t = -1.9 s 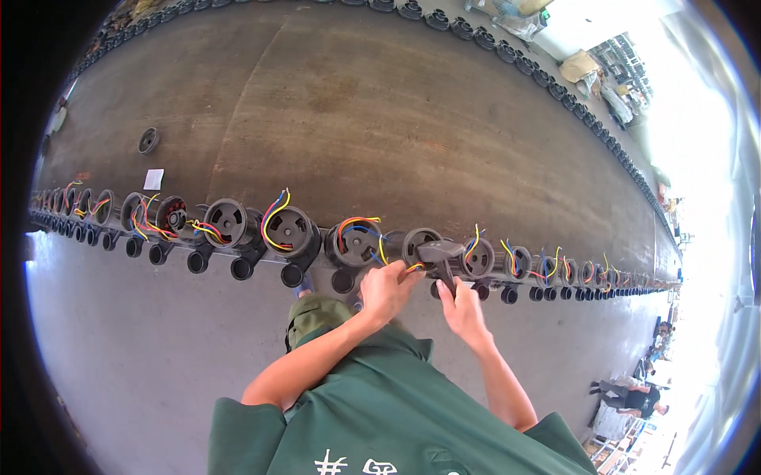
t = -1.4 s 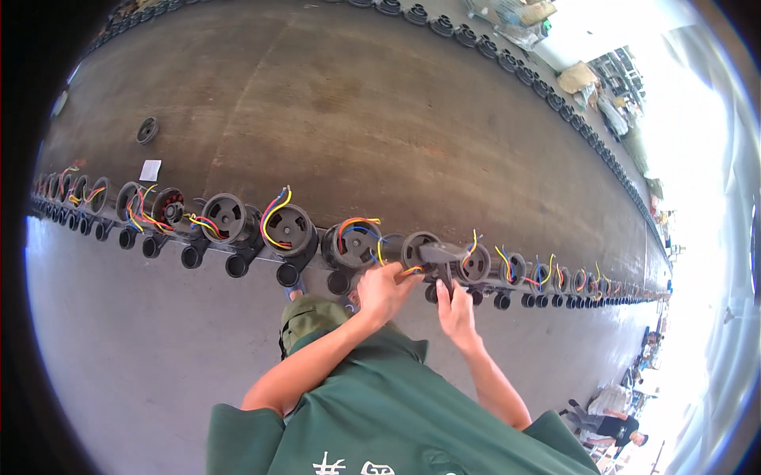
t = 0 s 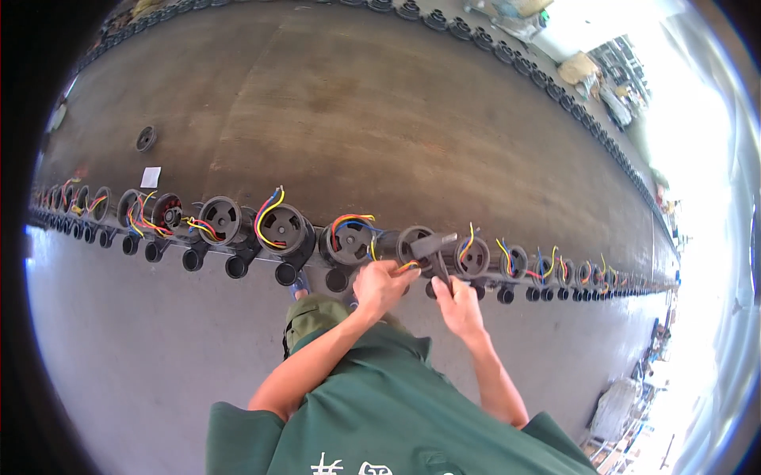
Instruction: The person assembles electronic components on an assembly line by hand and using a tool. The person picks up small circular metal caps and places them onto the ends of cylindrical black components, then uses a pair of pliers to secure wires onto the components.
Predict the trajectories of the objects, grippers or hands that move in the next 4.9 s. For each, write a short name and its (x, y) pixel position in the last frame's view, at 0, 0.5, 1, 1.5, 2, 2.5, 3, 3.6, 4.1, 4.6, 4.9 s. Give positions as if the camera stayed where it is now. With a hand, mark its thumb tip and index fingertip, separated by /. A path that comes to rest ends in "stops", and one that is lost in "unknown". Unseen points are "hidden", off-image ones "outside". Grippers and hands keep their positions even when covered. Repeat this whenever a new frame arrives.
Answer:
steel hammer with dark handle: (436, 253) (442, 249) (434, 247) (490, 267) (505, 264) (508, 262) (486, 270) (482, 264) (498, 261) (524, 254) (517, 265)
left hand: (417, 272)/(400, 282) (414, 269)/(400, 279) (406, 269)/(384, 275) (400, 256)/(400, 238) (450, 232)/(435, 228) (453, 238)/(445, 233) (455, 242)/(451, 236) (455, 240)/(450, 234) (457, 233)/(450, 227) (493, 276)/(474, 249) (498, 272)/(483, 246)
right hand: (435, 281)/(440, 292) (444, 277)/(444, 294) (432, 278)/(433, 292) (482, 293)/(464, 310) (493, 293)/(483, 307) (492, 286)/(487, 298) (476, 288)/(473, 300) (480, 287)/(477, 306) (499, 287)/(494, 299) (531, 278)/(527, 289) (519, 285)/(519, 291)

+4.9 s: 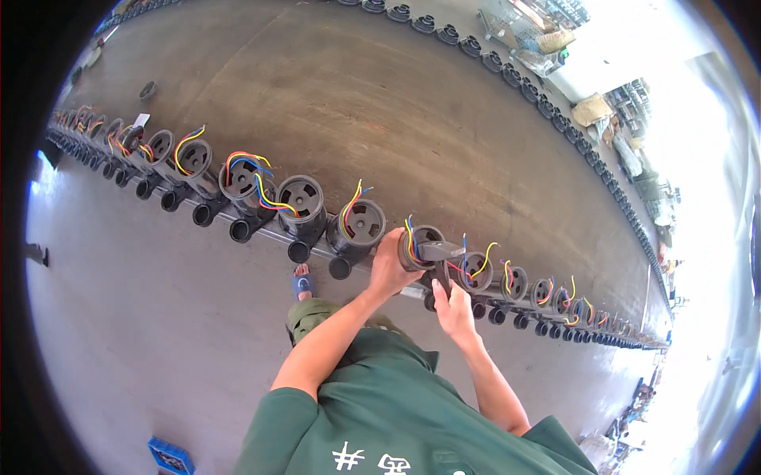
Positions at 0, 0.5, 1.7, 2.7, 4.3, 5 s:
steel hammer with dark handle: (440, 258) (449, 255) (489, 285) (488, 317) (483, 282) (494, 277)
round gray metal end cap: (426, 246) (426, 246) (413, 250) (422, 189) (425, 203) (425, 203)
left hand: (423, 268)/(405, 231) (419, 270)/(404, 232) (407, 269)/(433, 229) (431, 199)/(438, 173) (448, 304)/(448, 298) (446, 309)/(447, 302)
right hand: (438, 281)/(442, 292) (443, 278)/(442, 292) (473, 309)/(464, 320) (476, 339)/(462, 346) (477, 304)/(475, 313) (484, 299)/(480, 314)

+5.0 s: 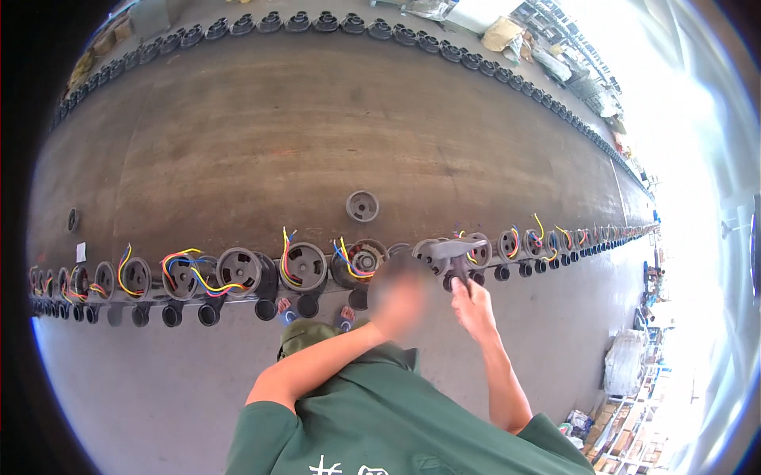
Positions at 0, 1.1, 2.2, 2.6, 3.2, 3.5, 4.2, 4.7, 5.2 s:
steel hammer with dark handle: (457, 255) (430, 253) (427, 251) (430, 252) (457, 239) (506, 239) (501, 241) (496, 242) (491, 239)
left hand: (424, 298)/(423, 291) (403, 285)/(400, 280) (408, 280)/(399, 275) (415, 276)/(404, 270) (413, 276)/(394, 270) (423, 273)/(417, 257) (471, 265)/(453, 238) stops
right hand: (455, 281)/(457, 295) (441, 278)/(443, 281) (444, 280)/(446, 282) (446, 278)/(449, 279) (474, 268)/(469, 272) (510, 268)/(502, 277) (507, 267)/(504, 278) (503, 263)/(503, 277) (499, 265)/(499, 274)

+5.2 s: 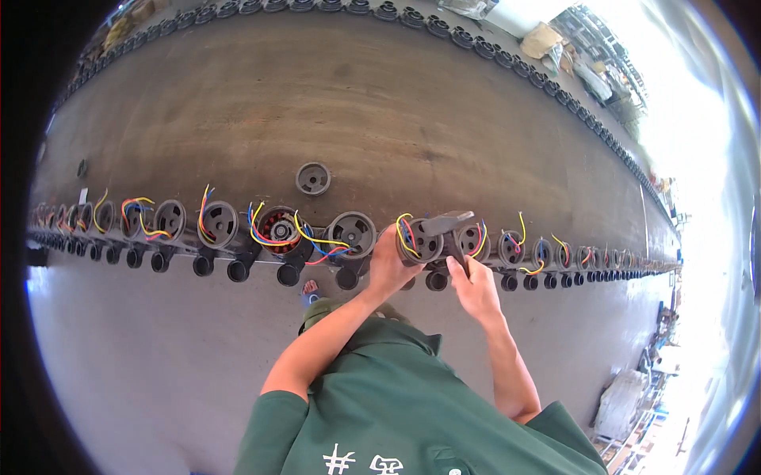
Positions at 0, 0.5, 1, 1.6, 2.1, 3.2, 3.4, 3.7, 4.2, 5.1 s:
steel hammer with dark handle: (448, 230) (457, 246) (529, 248) (482, 246) (485, 251) (492, 241) (490, 248) (492, 259) (495, 264) (560, 265)
round gray metal end cap with holes: (422, 240) (422, 240) (422, 240) (422, 240) (422, 240) (422, 240) (426, 243) (403, 241) (380, 203) (425, 184)
red, yellow and blue wire bundle: (479, 240) (479, 240) (491, 247) (468, 267) (470, 268) (473, 262) (485, 252) stops
left hand: (424, 262)/(409, 225) (419, 273)/(399, 255) (494, 274)/(483, 266) (470, 284)/(473, 281) (472, 284)/(477, 279) (460, 289)/(471, 265) (424, 266)/(439, 221) (402, 263)/(425, 222) (407, 233)/(412, 187) (508, 261)/(520, 238)
right hand: (451, 262)/(455, 275) (460, 276)/(459, 286) (523, 274)/(520, 286) (489, 269)/(490, 271) (490, 271)/(492, 275) (500, 269)/(499, 277) (494, 276)/(493, 286) (492, 288)/(492, 299) (494, 294)/(487, 303) (552, 288)/(547, 299)

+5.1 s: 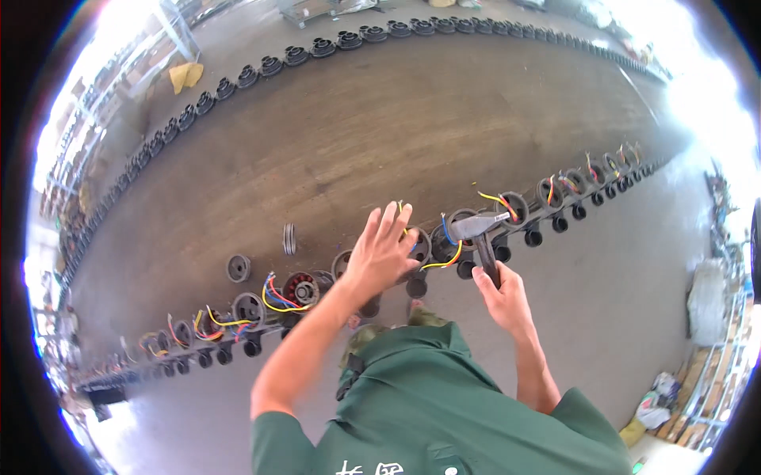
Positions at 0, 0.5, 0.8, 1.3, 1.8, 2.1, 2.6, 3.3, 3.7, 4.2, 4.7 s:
steel hammer with dark handle: (479, 234) (450, 238) (426, 239) (429, 234) (438, 233) (438, 248) (507, 199) (488, 204) (488, 211) (500, 198) (477, 213)
red, yellow and blue wire bundle: (405, 221) (421, 217) (416, 215) (413, 216) (414, 219) (419, 223) (391, 242) stops
red, yellow and blue wire bundle: (448, 254) (448, 254) (448, 254) (448, 254) (448, 254) (448, 254) (455, 245) (462, 252) (468, 250) (466, 251) (448, 254)
left hand: (412, 262)/(409, 231) (421, 210)/(416, 212) (420, 207)/(415, 210) (418, 210)/(412, 213) (415, 207)/(414, 214) (417, 209)/(413, 216) (459, 265)/(446, 251) (474, 259)/(472, 269) (480, 259)/(476, 264) (476, 258)/(476, 265) (458, 258)/(464, 263)
right hand: (475, 272)/(481, 284) (452, 276)/(457, 282) (440, 270)/(449, 278) (441, 267)/(450, 281) (443, 265)/(453, 283) (441, 272)/(452, 287) (511, 234)/(514, 245) (505, 232)/(512, 243) (502, 235)/(512, 247) (512, 223)/(514, 245) (493, 238)/(501, 242)

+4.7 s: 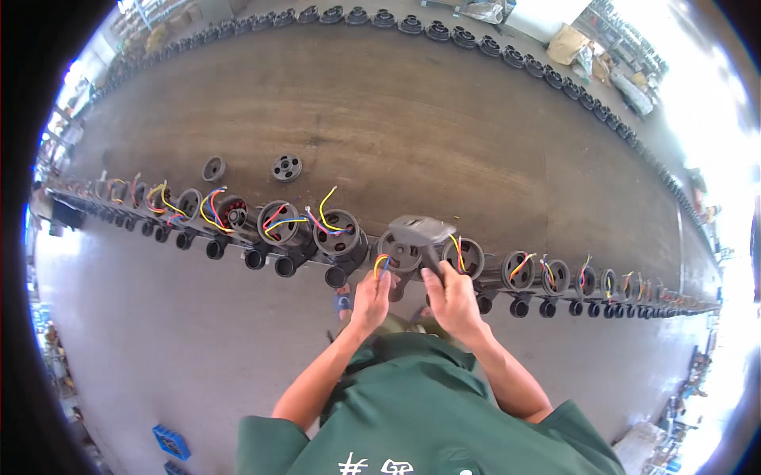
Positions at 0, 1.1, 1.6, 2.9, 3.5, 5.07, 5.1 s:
steel hammer with dark handle: (423, 240) (429, 246) (509, 259) (477, 260) (478, 252) (529, 267) (535, 268)
red, yellow and blue wire bundle: (382, 265) (363, 259) stops
left hand: (385, 273)/(391, 283) (390, 272)/(388, 255) (443, 272)/(444, 266) (456, 286)/(442, 266) (454, 284)/(441, 265) (503, 292)/(483, 254) (503, 292)/(483, 253)
right hand: (422, 274)/(432, 284) (439, 285)/(442, 285) (501, 289)/(501, 302) (480, 286)/(487, 293) (489, 283)/(492, 295) (530, 299)/(529, 308) (534, 300)/(532, 309)

